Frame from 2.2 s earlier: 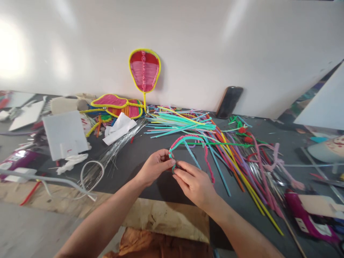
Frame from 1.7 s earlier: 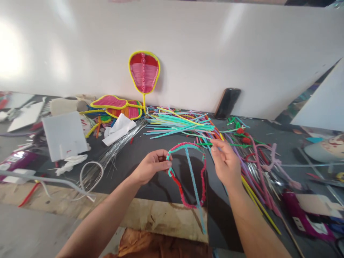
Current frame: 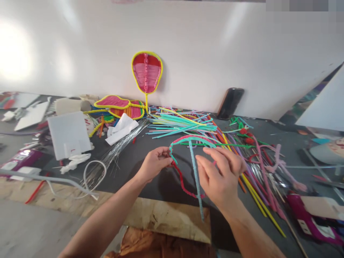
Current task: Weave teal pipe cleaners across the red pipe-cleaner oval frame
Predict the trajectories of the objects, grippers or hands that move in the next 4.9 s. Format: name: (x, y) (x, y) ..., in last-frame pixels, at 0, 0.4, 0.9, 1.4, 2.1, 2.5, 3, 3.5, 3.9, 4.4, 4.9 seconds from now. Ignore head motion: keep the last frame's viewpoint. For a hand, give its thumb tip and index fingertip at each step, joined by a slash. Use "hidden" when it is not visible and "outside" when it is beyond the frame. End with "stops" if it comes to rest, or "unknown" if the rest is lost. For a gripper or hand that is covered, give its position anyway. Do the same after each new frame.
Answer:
red pipe-cleaner oval frame with blue stem: (193, 165) (192, 162) (190, 161) (191, 159) (193, 172) (195, 174) (196, 169) (194, 170) (195, 168) (183, 165) (181, 183)
left hand: (175, 159)/(174, 152) (177, 161)/(176, 154) (178, 163)/(177, 156) (178, 165)/(177, 159) (179, 171)/(181, 159) (179, 172)/(182, 162) (180, 164)/(180, 168) (181, 165)/(180, 169) (181, 162)/(179, 162) (172, 155)/(172, 157) (176, 159)/(176, 157)
right hand: (201, 162)/(195, 158) (180, 173)/(176, 165) (181, 171)/(176, 163) (182, 170)/(173, 164) (178, 165)/(175, 168) (179, 168)/(178, 170) (182, 161)/(180, 161) (180, 161)/(178, 164) (181, 157)/(179, 159) (189, 151)/(185, 144) (187, 156)/(186, 160)

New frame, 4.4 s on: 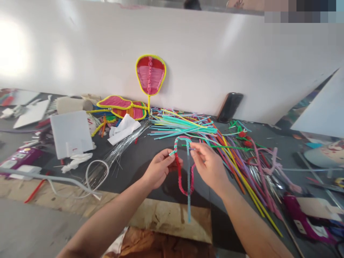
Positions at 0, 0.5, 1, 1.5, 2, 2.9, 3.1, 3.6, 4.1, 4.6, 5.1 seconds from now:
red pipe-cleaner oval frame with blue stem: (187, 165) (185, 182) (188, 173) (190, 176) (189, 174) (190, 183) (191, 183) (191, 178) (187, 179) (188, 180) (190, 178)
left hand: (176, 155)/(175, 158) (180, 159)/(179, 157) (185, 160)/(186, 156) (193, 162)/(192, 162) (192, 164)/(188, 162) (192, 160)/(191, 166) (192, 160)/(191, 168) (189, 164)/(189, 151) (188, 157)/(186, 155) (190, 161)/(186, 158) (183, 160)/(183, 164)
right hand: (192, 152)/(188, 145) (191, 156)/(190, 161) (194, 150)/(194, 158) (196, 152)/(195, 158) (195, 152)/(193, 158) (195, 155)/(193, 163) (195, 156)/(193, 163) (193, 154)/(193, 160) (193, 153)/(194, 161) (193, 153)/(194, 160) (190, 154)/(190, 160)

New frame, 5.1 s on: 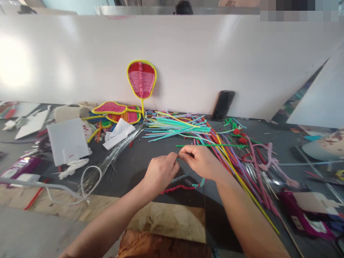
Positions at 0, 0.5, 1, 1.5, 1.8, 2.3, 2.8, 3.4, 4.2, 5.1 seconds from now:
red pipe-cleaner oval frame with blue stem: (180, 178) (175, 188) (177, 189) (180, 187) (181, 188) (175, 164) (178, 163) (176, 183) (178, 174) (182, 164)
left hand: (174, 161)/(175, 165) (176, 165)/(183, 172) (179, 168)/(178, 175) (173, 165)/(174, 171) (175, 168)/(174, 174) (162, 152)/(162, 157) (163, 153)/(163, 157) (167, 155)/(168, 156) (159, 147)/(166, 150) (173, 168)/(171, 157)
right hand: (179, 154)/(180, 160) (180, 159)/(181, 167) (181, 160)/(181, 166) (180, 158)/(179, 163) (178, 160)/(176, 164) (202, 140)/(196, 137) (200, 156)/(196, 152) (197, 161)/(191, 163) (197, 162)/(196, 168) (203, 155)/(200, 157)

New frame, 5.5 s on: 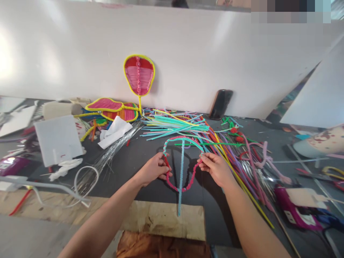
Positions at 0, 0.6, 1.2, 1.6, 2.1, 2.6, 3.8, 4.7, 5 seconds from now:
red pipe-cleaner oval frame with blue stem: (182, 163) (173, 189) (168, 183) (166, 180) stops
left hand: (173, 168)/(170, 157) (167, 162)/(171, 157) (161, 156)/(166, 153) (156, 152)/(160, 148) (174, 192)/(173, 168) (174, 192)/(170, 168) (174, 190)/(169, 167) (177, 228)/(182, 198) (177, 229)/(182, 198)
right hand: (201, 156)/(199, 157) (191, 170)/(191, 178) (193, 165)/(189, 164) (188, 169)/(182, 168) (186, 177)/(177, 171) (184, 189)/(178, 176) (181, 205)/(176, 205) (189, 187)/(178, 184) (191, 184)/(178, 182)

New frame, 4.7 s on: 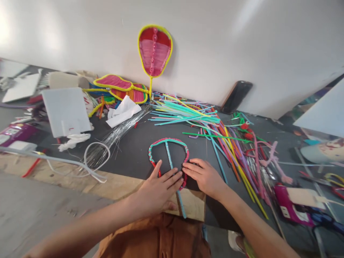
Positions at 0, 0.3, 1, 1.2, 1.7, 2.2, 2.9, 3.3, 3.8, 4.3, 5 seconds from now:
red pipe-cleaner oval frame with blue stem: (170, 164) (170, 164) (170, 163) (170, 163) (170, 164) (172, 166) (177, 172) stops
teal pipe cleaner: hidden hidden hidden hidden hidden hidden hidden (190, 112) (210, 80) (241, 66) (238, 66)
left hand: (179, 207)/(185, 182) (179, 208)/(186, 182) (177, 206)/(186, 183) (178, 206)/(186, 183) (177, 210)/(187, 183) (174, 155)/(173, 142) (167, 131)/(170, 120) (149, 126)/(152, 116) (148, 128)/(154, 119) (154, 129)/(160, 125) (163, 128)/(168, 121)
right hand: (192, 174)/(181, 170) (195, 171)/(183, 167) (189, 160)/(184, 160) (189, 161)/(182, 160) (194, 168)/(181, 165) (177, 156)/(176, 143) (201, 119)/(197, 116) (184, 109)/(182, 110) (211, 82)/(205, 81) (226, 73)/(227, 70) (232, 70)/(233, 65)

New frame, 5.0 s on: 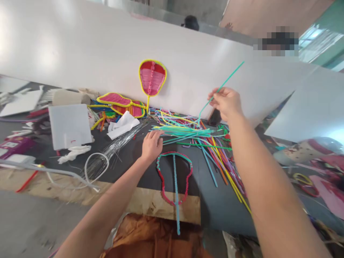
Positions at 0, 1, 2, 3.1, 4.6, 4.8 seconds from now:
teal pipe cleaner: (218, 92) (203, 167) (194, 165) (187, 165) (185, 164) (184, 163)
left hand: (162, 138)/(166, 132) (165, 152)/(166, 150) (168, 155)/(169, 151) (164, 154)/(167, 156) (163, 152)/(166, 153) (160, 152)/(165, 153)
right hand: (214, 94)/(214, 91) (198, 165)/(195, 166) (189, 157)/(187, 158) (182, 163)/(182, 165) stops

